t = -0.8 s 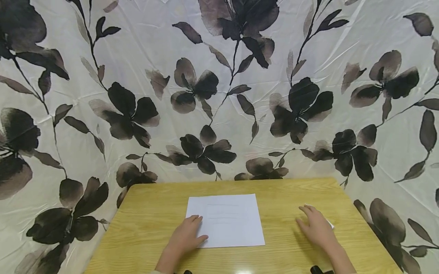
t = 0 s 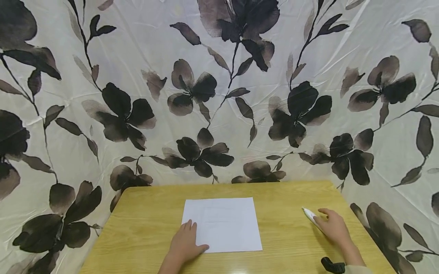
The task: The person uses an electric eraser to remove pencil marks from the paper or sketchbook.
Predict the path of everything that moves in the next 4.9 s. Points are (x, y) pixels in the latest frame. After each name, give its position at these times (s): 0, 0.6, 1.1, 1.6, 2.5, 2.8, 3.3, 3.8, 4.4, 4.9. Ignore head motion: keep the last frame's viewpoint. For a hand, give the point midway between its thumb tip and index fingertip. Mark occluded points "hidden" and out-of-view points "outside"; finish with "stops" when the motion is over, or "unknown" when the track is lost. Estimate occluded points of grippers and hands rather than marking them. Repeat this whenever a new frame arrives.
white electric eraser: (313, 218) (312, 215) (311, 213) (307, 207) (283, 202) (276, 203) (262, 203) (253, 206) (247, 205) (246, 206)
right hand: (308, 211) (305, 216) (303, 214) (299, 208) (274, 201) (268, 202) (253, 203) (244, 206) (240, 206) (238, 207)

